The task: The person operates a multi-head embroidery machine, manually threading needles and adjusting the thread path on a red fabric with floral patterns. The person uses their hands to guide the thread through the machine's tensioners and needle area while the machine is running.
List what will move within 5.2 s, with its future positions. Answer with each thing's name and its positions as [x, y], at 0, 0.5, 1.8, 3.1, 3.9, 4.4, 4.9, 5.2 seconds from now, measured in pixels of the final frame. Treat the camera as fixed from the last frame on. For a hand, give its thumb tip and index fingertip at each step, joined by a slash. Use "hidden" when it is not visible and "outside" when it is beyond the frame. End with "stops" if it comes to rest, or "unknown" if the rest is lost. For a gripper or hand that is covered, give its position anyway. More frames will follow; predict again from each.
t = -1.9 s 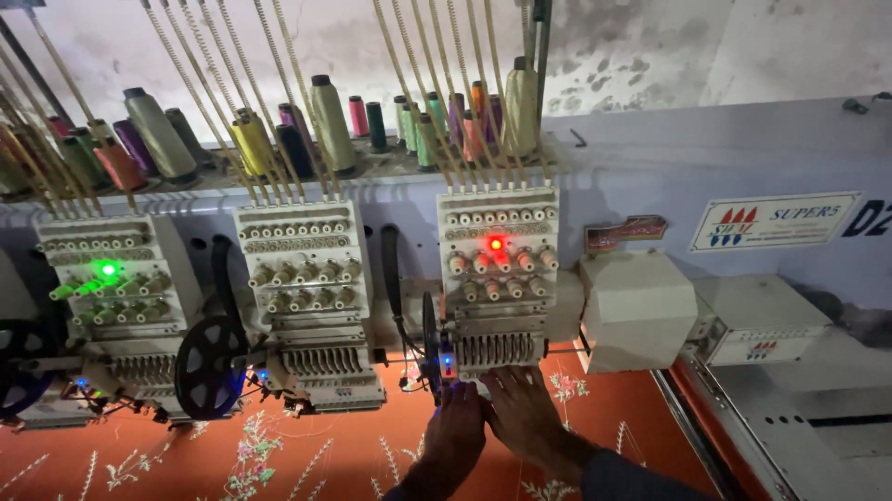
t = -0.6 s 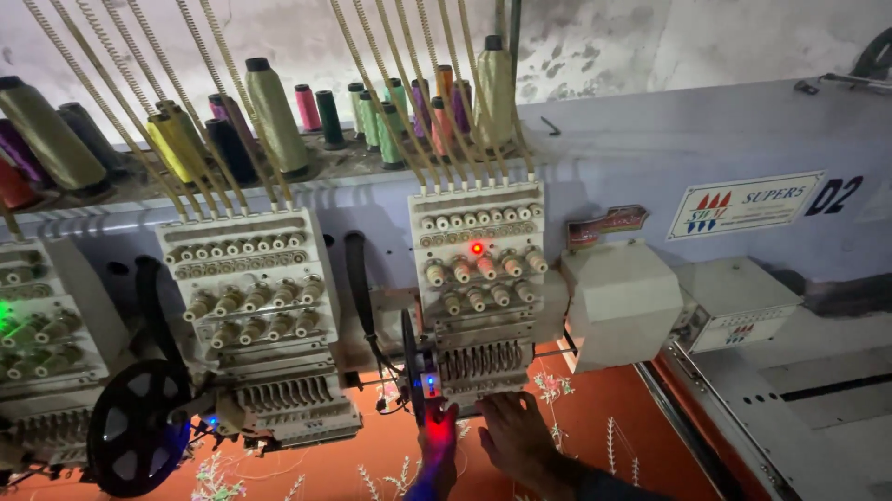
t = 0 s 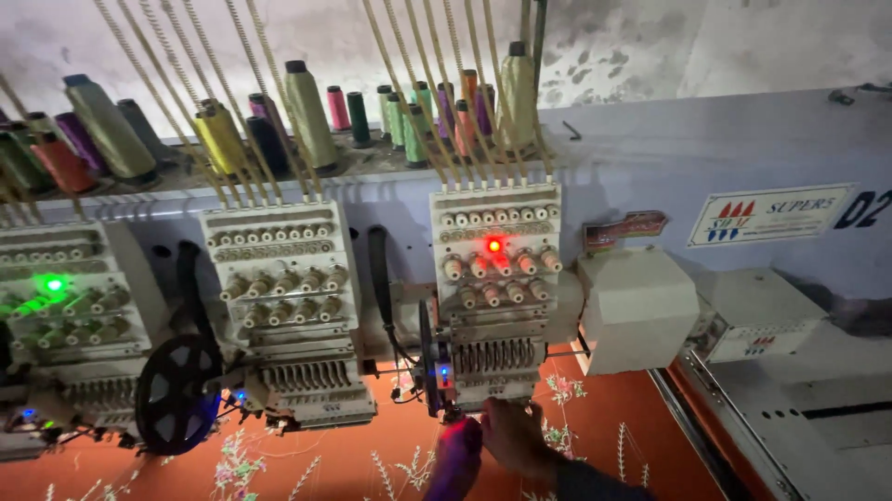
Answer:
thin pale embroidery thread: [478, 422] [463, 436] [467, 414] [475, 418] [469, 416] [483, 413] [491, 407] [489, 403]
left hand: [475, 432]/[474, 446] [457, 482]/[464, 488] [487, 444]/[493, 435] [476, 441]/[491, 440] [456, 427]/[473, 425] [475, 425]/[490, 422] [483, 417]/[499, 421] [477, 423]/[490, 421]
right hand: [487, 417]/[488, 423] [487, 424]/[474, 435] [460, 410]/[459, 426] [479, 426]/[468, 431] [502, 375]/[500, 376] [456, 272]/[471, 261] [450, 269]/[465, 263] [456, 274]/[460, 263]

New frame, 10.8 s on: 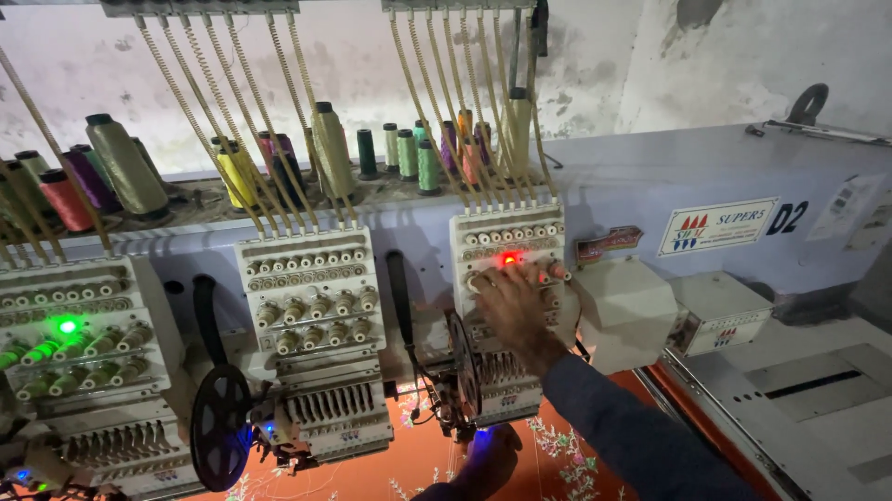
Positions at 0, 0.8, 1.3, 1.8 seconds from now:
thin pale embroidery thread: [509, 427] [516, 428] [496, 431] [481, 424]
left hand: [499, 497]/[516, 495] [509, 450]/[518, 438] [531, 493]/outside [476, 435]/[486, 429]
right hand: [474, 292]/[472, 280] [490, 309]/[495, 317] [496, 422]/[496, 427] [518, 490]/outside

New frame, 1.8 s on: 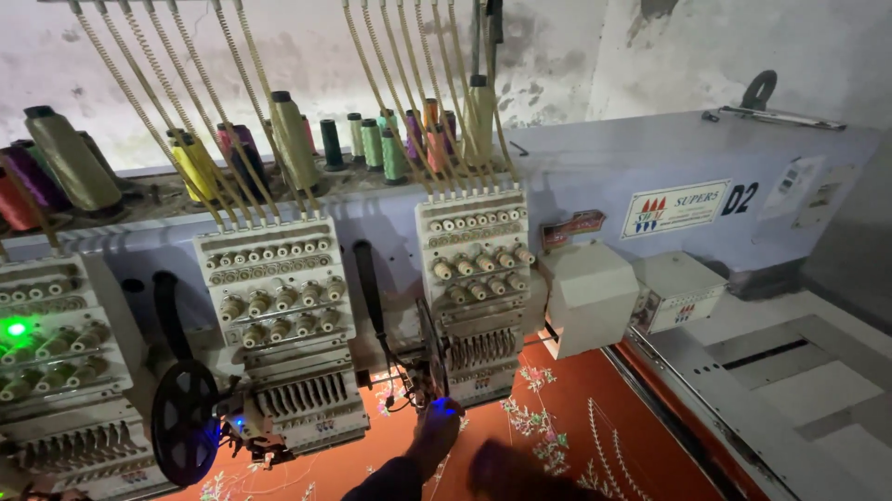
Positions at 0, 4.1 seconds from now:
thin pale embroidery thread: [457, 409] [475, 429]
right hand: [494, 471]/[497, 482] [472, 413]/[469, 413]

